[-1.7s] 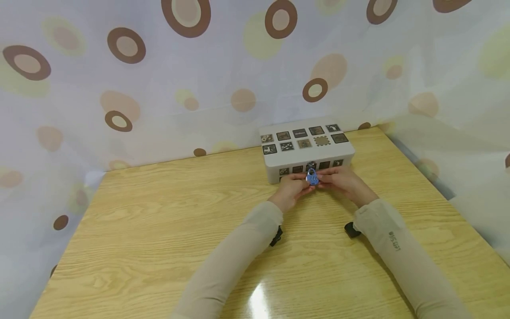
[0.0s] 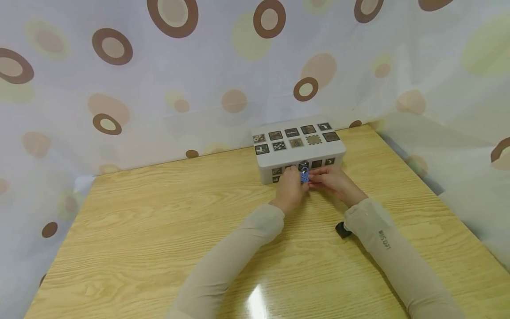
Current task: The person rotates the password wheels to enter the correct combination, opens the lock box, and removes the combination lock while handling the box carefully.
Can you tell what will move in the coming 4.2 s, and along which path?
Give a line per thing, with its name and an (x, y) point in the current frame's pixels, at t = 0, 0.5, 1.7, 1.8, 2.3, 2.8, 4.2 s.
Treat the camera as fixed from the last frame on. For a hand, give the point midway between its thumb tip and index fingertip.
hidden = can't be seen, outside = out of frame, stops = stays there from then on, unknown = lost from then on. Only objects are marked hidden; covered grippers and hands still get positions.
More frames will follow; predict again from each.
small blue combination padlock: (304, 177) (304, 176) (304, 180) (303, 181) (300, 182) (303, 184) (335, 189)
left hand: (307, 178) (304, 177) (303, 180) (302, 180) (302, 182) (307, 187) (335, 195)
right hand: (312, 175) (311, 176) (309, 181) (309, 181) (307, 182) (310, 183) (340, 184)

